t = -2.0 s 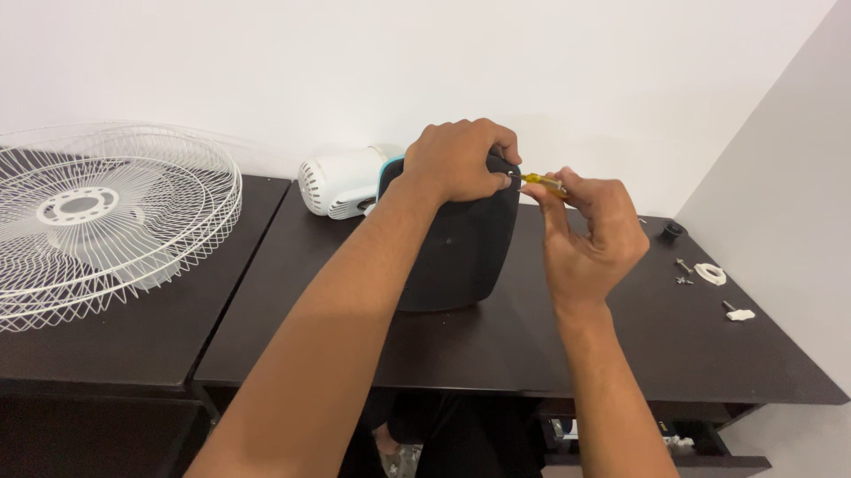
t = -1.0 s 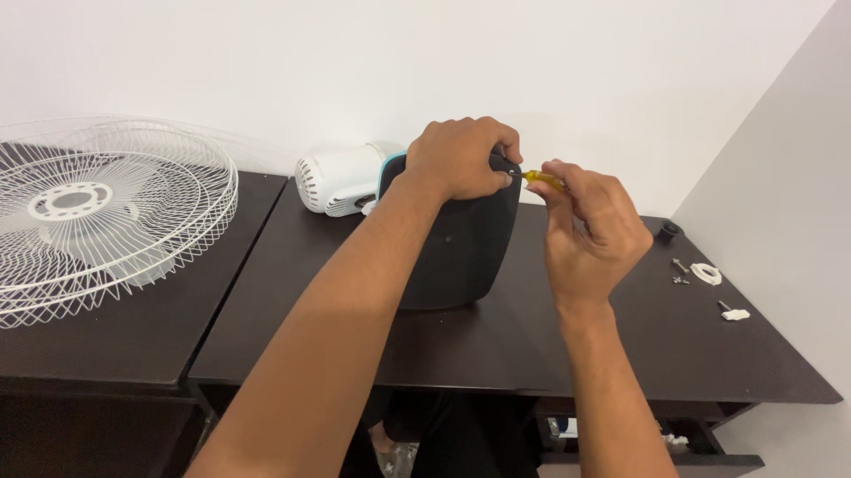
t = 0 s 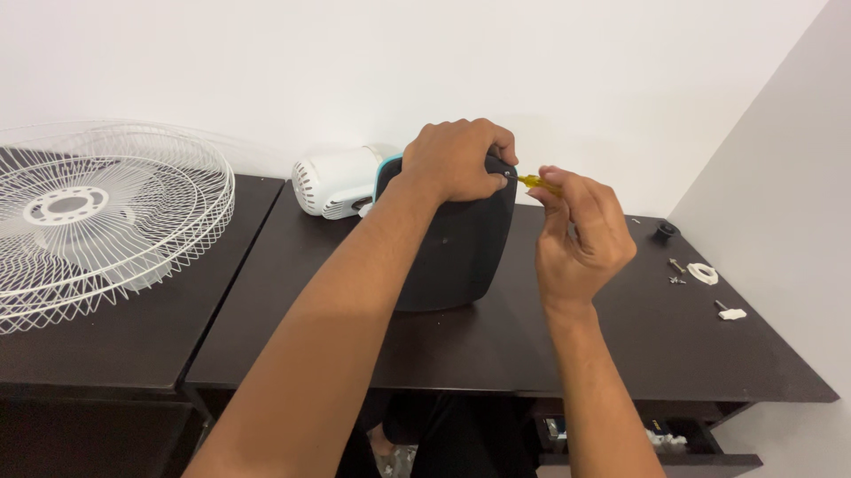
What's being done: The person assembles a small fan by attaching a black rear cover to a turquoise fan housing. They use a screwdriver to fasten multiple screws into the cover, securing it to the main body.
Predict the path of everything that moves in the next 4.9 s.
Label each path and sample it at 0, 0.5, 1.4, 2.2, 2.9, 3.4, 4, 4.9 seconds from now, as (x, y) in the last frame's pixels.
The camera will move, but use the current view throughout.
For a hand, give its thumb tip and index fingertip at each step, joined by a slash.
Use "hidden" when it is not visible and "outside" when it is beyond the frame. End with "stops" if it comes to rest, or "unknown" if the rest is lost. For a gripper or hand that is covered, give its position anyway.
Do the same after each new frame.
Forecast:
yellow screwdriver: (539, 182) (547, 186) (527, 180) (524, 180) (520, 175) (521, 182) (531, 175) (586, 183)
right hand: (549, 178)/(550, 169) (540, 177)/(562, 173) (532, 199)/(548, 180) (525, 186)/(561, 214) (520, 174)/(545, 193) (528, 196)/(541, 195) (527, 183)/(558, 190) (590, 180)/(592, 208)

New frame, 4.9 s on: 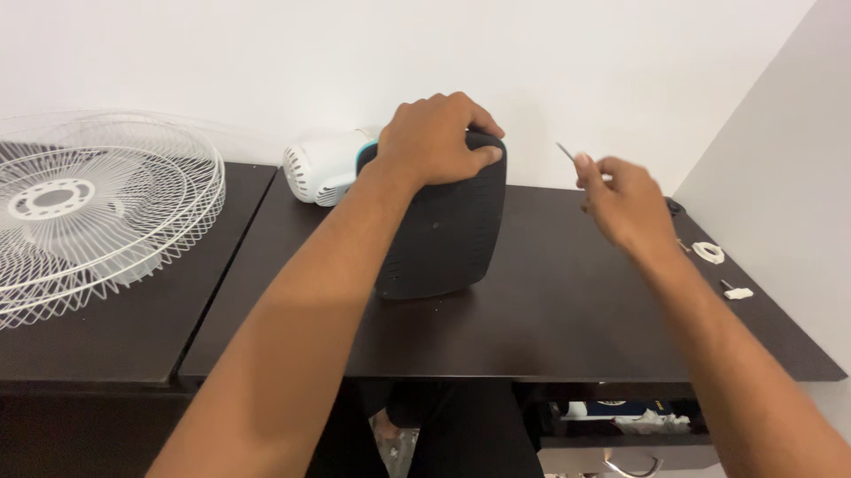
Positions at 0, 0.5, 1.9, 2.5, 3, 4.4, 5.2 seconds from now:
yellow screwdriver: (577, 163) (647, 247) (704, 257) (700, 255) (693, 261) (585, 218) (449, 150)
small silver screw: hidden hidden (678, 259) (672, 256) hidden (552, 204) (419, 153)
left hand: (492, 158)/(496, 142) (490, 157)/(492, 142) (672, 263)/(668, 251) (664, 265)/(660, 267) (637, 284)/(631, 286) (546, 212)/(542, 195) (422, 197)/(405, 135)
right hand: (581, 159)/(584, 189) (632, 256)/(658, 260) (683, 271)/(684, 258) (681, 265)/(684, 260) (671, 271)/(676, 267) (560, 209)/(536, 216) (425, 150)/(432, 161)

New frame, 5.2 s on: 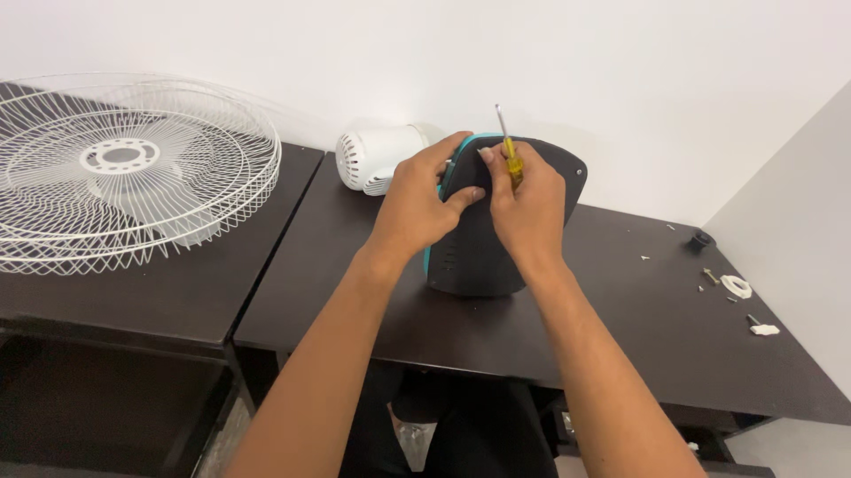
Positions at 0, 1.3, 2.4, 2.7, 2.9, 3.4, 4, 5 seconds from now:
fan body with black and turquoise base: (476, 219) (499, 201) (493, 213) stops
yellow screwdriver: (511, 151) (505, 156) (546, 195) (540, 201) (536, 199) (518, 192) stops
small silver screw: (481, 151) hidden (497, 161) (496, 167) stops
left hand: (478, 193)/(470, 133) (484, 203)/(485, 147) (494, 168)/(496, 156) (499, 172)/(495, 161) (496, 172)/(492, 161) stops
right hand: (489, 149)/(492, 161) (500, 158)/(500, 169) (528, 187)/(543, 188) (525, 182)/(532, 192) (518, 178)/(526, 190) (508, 188)/(524, 187) (509, 181)/(526, 192) (513, 175)/(519, 183)

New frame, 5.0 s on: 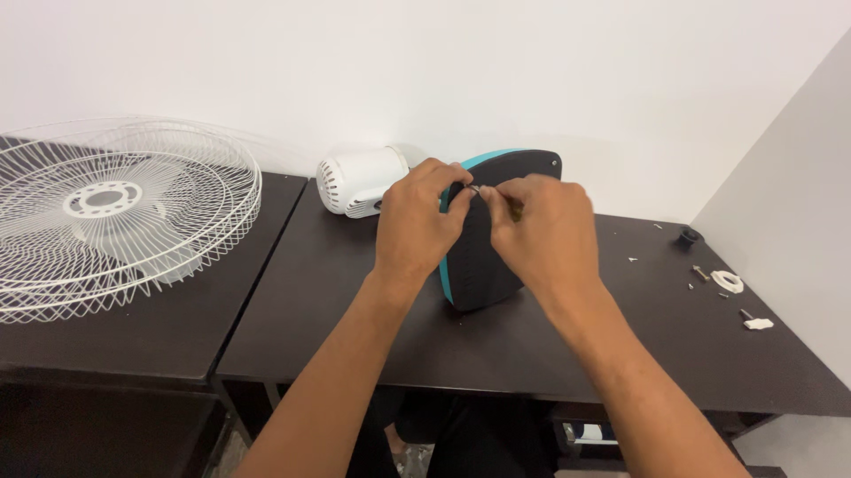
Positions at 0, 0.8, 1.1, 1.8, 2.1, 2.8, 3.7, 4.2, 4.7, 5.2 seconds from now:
fan body with black and turquoise base: (479, 228) (481, 210) (481, 192) (449, 221) (445, 235) (441, 242) (452, 243) stops
yellow screwdriver: (497, 199) (489, 211) (466, 234) (408, 293) (401, 313) (418, 332) (423, 341) stops
small silver screw: (471, 187) (460, 192) (440, 213) (383, 268) (372, 288) hidden (398, 308) stops
left hand: (468, 191)/(465, 179) (460, 196)/(458, 182) (439, 210)/(435, 200) (401, 264)/(387, 263) (395, 287)/(374, 289) (395, 288)/(389, 273) (402, 275)/(396, 276) (404, 273)/(395, 281) (420, 277)/(391, 293) (421, 277)/(391, 299)
right hand: (488, 189)/(496, 196) (469, 200)/(488, 205) (449, 233)/(460, 221) (396, 286)/(408, 290) (393, 309)/(399, 307) (406, 320)/(411, 315) (411, 329)/(417, 333) (410, 329)/(415, 332) (410, 329)/(419, 329) (413, 333)/(417, 325)

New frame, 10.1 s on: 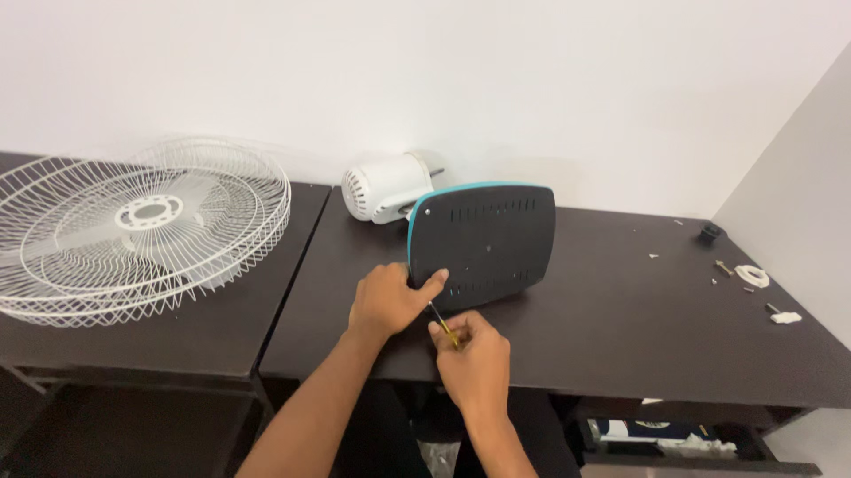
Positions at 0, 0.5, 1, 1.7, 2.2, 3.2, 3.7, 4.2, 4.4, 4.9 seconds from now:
yellow screwdriver: (447, 329) (450, 330) (445, 322) (450, 324) (452, 330) (451, 328) (445, 316) (452, 327) (488, 321) (537, 328)
left hand: (446, 277)/(408, 299) (447, 276)/(408, 300) (445, 278)/(410, 308) (447, 277)/(409, 303) (448, 276)/(410, 302) (448, 275)/(411, 303) (447, 273)/(409, 305) (450, 272)/(415, 302) (442, 265)/(413, 294) (452, 249)/(432, 255)
right hand: (433, 323)/(443, 333) (436, 321)/(441, 337) (437, 318)/(437, 340) (436, 322)/(449, 326) (442, 324)/(446, 318) (438, 323)/(444, 311) (443, 314)/(438, 315) (437, 319)/(441, 318) (476, 317)/(480, 316) (524, 319)/(525, 317)

